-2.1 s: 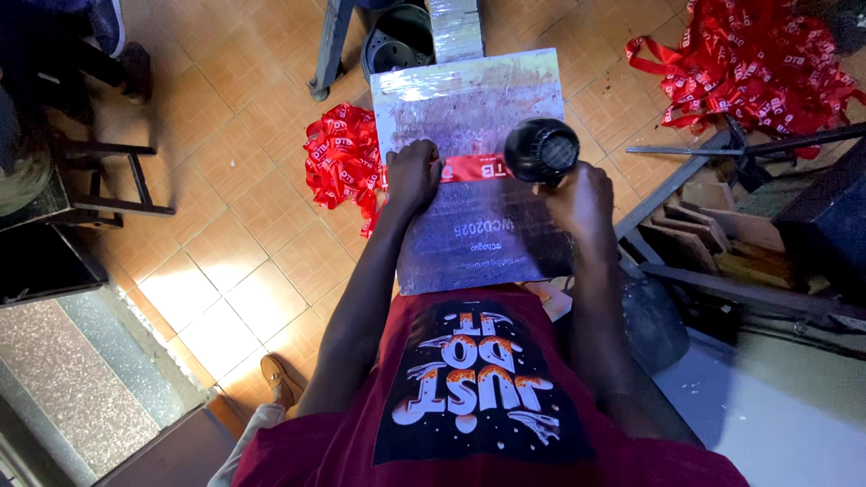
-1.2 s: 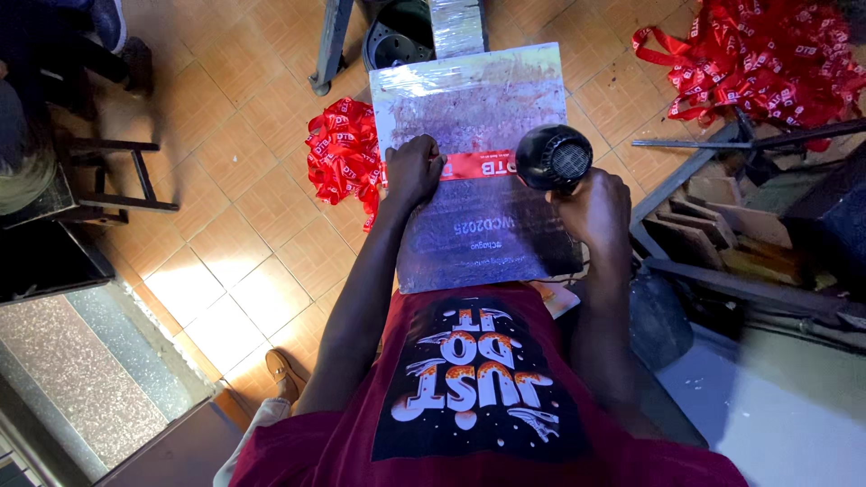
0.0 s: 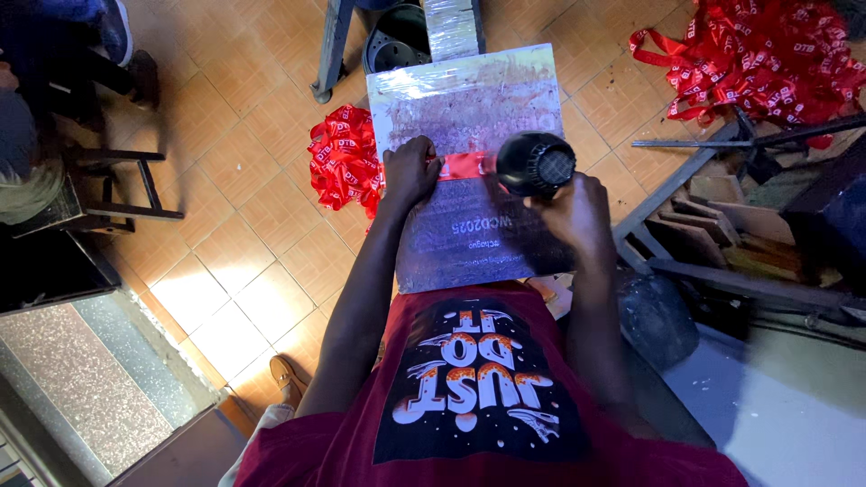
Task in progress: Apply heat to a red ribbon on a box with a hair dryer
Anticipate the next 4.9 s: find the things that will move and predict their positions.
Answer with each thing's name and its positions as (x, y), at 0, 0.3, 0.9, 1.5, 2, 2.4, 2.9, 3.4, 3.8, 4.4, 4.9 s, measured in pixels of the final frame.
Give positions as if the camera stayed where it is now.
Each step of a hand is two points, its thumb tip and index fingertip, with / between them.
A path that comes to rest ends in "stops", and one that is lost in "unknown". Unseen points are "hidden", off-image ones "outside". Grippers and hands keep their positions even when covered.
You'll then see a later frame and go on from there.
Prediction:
black hair dryer: (534, 166) (526, 173) (561, 153) (529, 157) (535, 163) (539, 168) (558, 166) (525, 173) (566, 162) (567, 159) (531, 154)
red ribbon with white DTB print: (467, 165) (467, 165) (474, 168) (469, 169) (468, 168) (469, 168) (473, 168) (466, 169) (489, 165) (469, 166) (467, 168)
left hand: (441, 162)/(431, 155) (441, 165)/(431, 156) (439, 169)/(437, 163) (442, 168)/(434, 159) (442, 168)/(433, 159) (442, 167)/(432, 159) (443, 168)/(434, 160) (444, 166)/(440, 164) (478, 165)/(471, 155) (416, 168)/(412, 163) (441, 168)/(438, 163)
right hand: (525, 194)/(557, 195) (518, 203)/(550, 202) (550, 189)/(573, 192) (525, 188)/(546, 185) (524, 194)/(552, 194) (533, 200)/(557, 201) (550, 191)/(574, 206) (518, 206)/(553, 195) (551, 194)/(578, 203) (556, 193)/(577, 199) (528, 185)/(545, 185)

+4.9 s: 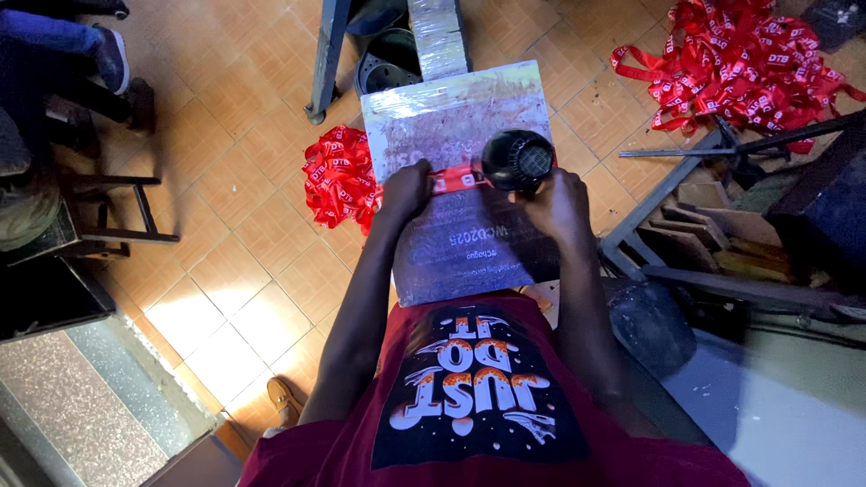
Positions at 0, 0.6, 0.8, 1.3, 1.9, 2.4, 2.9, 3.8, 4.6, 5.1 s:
black hair dryer: (517, 162) (503, 164) (500, 168) (518, 173) (501, 178) (521, 170) (503, 176) (525, 175) (508, 165) (481, 176)
red ribbon with white DTB print: (457, 179) (452, 176) (448, 176) (458, 175) (449, 175) (457, 176) (451, 176) (452, 182) (449, 181) (437, 184)
left hand: (432, 180)/(429, 175) (429, 182)/(420, 171) (428, 182)/(420, 170) (429, 182)/(421, 170) (427, 182)/(419, 171) (426, 182)/(418, 172) (428, 184)/(420, 175) (411, 184)/(409, 183) (418, 179)/(415, 178) (424, 181)/(421, 178)
right hand: (515, 192)/(532, 192) (501, 196)/(522, 193) (499, 197)/(521, 195) (514, 202)/(538, 200) (498, 208)/(523, 203) (518, 200)/(542, 200) (498, 205)/(525, 201) (519, 207)/(543, 205) (505, 197)/(524, 195) (484, 201)/(501, 198)

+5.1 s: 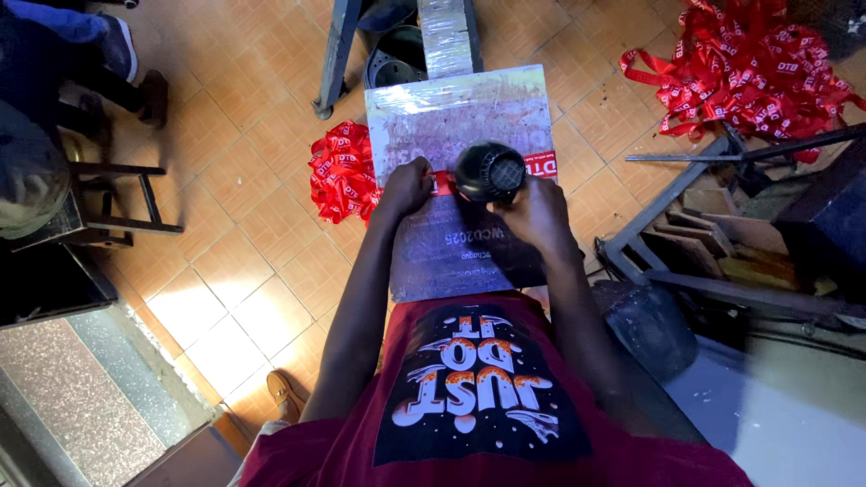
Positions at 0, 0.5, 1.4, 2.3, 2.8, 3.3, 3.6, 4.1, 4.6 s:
black hair dryer: (490, 174) (507, 179) (530, 176) (539, 162) (512, 175) (527, 176) (546, 172) (514, 180) (527, 190)
red ribbon with white DTB print: (444, 183) (455, 179) (468, 179) (465, 173) (458, 173) (464, 171) (468, 171) (458, 174) (476, 171)
left hand: (432, 179)/(428, 176) (437, 179)/(432, 176) (448, 174)/(446, 171) (427, 175)/(422, 171) stops
right hand: (492, 200)/(509, 198) (505, 209)/(525, 205) (523, 204)/(545, 210) (531, 193)/(551, 193) (511, 204)/(536, 201) (523, 205)/(547, 205) (538, 201)/(560, 204) (509, 208)/(534, 206) (514, 233)/(525, 210)

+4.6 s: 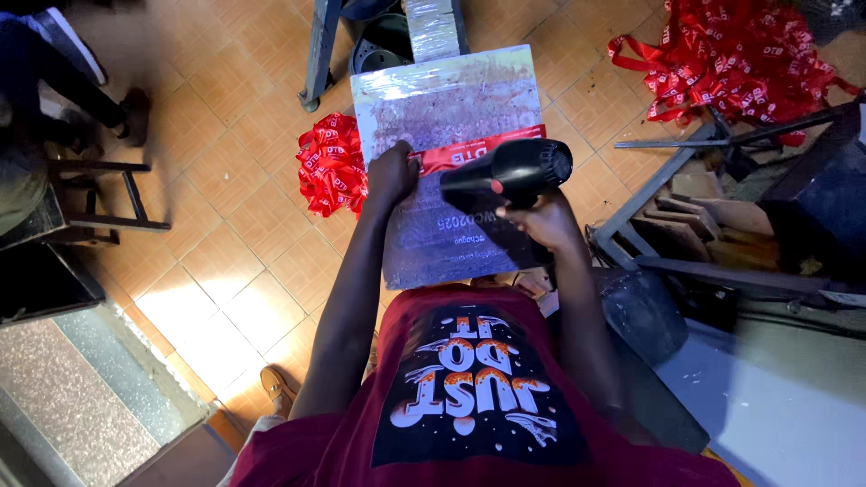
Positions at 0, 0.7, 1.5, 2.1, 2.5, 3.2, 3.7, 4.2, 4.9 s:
black hair dryer: (514, 172) (488, 198) (494, 198) (494, 198) (494, 198) (494, 198) (495, 198) (494, 200) (491, 160)
red ribbon with white DTB print: (463, 154) (469, 152) (448, 155) (468, 155) (467, 150) (476, 155) (470, 158) (467, 158) (402, 169)
left hand: (419, 158)/(411, 156) (421, 156)/(413, 159) (406, 154)/(404, 153) (449, 162)/(447, 141) (394, 151)/(392, 154) (386, 162)/(378, 169) (391, 167)/(378, 170) (383, 164)/(381, 167) (382, 166)/(379, 173)
right hand: (502, 215)/(513, 192) (478, 232)/(499, 229) (470, 146)/(478, 151) (496, 158)/(502, 154) (528, 145)/(538, 148) (567, 138)/(568, 136) (505, 213)/(526, 224) (484, 226)/(508, 221) (459, 198)/(484, 171)

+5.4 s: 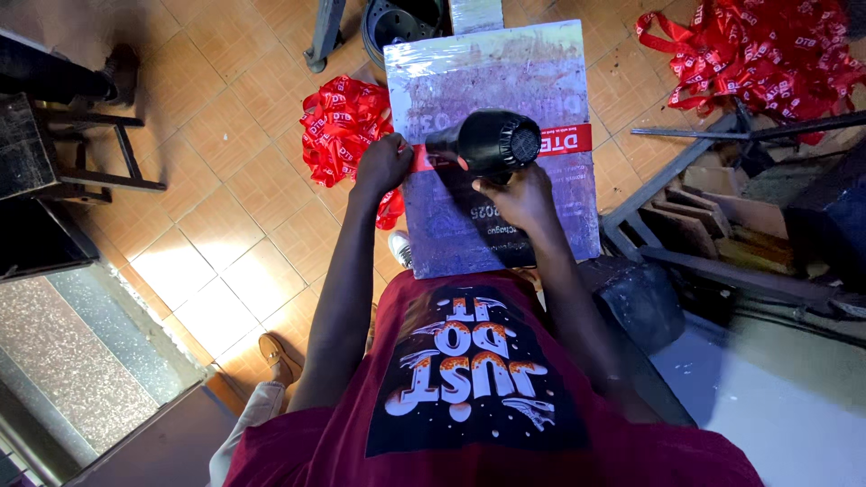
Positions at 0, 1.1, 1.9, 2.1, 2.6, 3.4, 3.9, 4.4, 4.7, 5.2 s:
black hair dryer: (492, 145) (505, 153) (487, 156) (504, 144) (503, 151) (515, 143) (545, 139) (498, 138) (527, 146) (495, 150)
red ribbon with white DTB print: (424, 157) (440, 154) (430, 154) (439, 154) (442, 153) (451, 151) (474, 150) (443, 155) (464, 152) (442, 153)
left hand: (412, 150)/(406, 155) (415, 148)/(409, 153) (410, 146)/(406, 151) (412, 145)/(408, 153) (412, 146)/(406, 153) (426, 151)/(415, 145) (426, 151)/(421, 146) (432, 154)/(424, 148) (432, 153)/(424, 143) (432, 152)/(422, 140)
right hand: (479, 186)/(493, 164) (498, 189)/(520, 185) (481, 191)/(505, 190) (498, 178)/(515, 174) (498, 188)/(519, 182) (504, 179)/(532, 177) (534, 175)/(554, 172) (495, 177)/(516, 169) (522, 186)/(542, 180) (499, 186)/(517, 181)

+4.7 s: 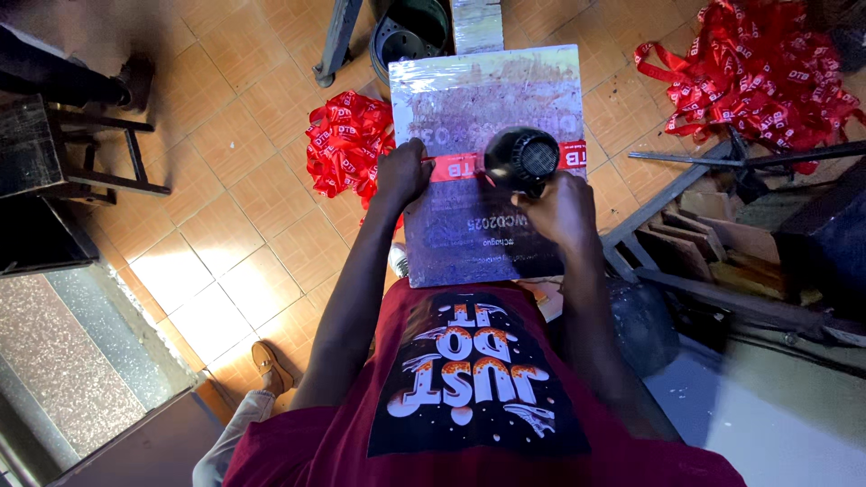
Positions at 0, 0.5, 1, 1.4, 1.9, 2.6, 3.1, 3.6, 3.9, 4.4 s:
black hair dryer: (521, 161) (490, 164) (528, 162) (539, 157) (529, 157) (532, 154) (549, 155) (521, 148) (543, 152) (542, 157)
red ribbon with white DTB print: (461, 165) (440, 166) (467, 163) (473, 164) (467, 163) (469, 164) (482, 162) (466, 163) (481, 162) (472, 166)
left hand: (430, 165)/(423, 156) (430, 164)/(421, 152) (432, 165)/(423, 155) (445, 161)/(439, 154) (448, 163)/(441, 153) (448, 163)/(442, 150) (446, 163)/(440, 150) (445, 165)/(439, 151) (446, 166)/(440, 153) (435, 169)/(437, 161)
right hand: (515, 198)/(534, 194) (492, 198)/(510, 194) (523, 199)/(542, 195) (527, 194)/(551, 193) (521, 192)/(542, 193) (521, 192)/(543, 187) (540, 193)/(562, 193) (515, 187)/(534, 183) (533, 189)/(555, 188) (534, 195)/(556, 196)

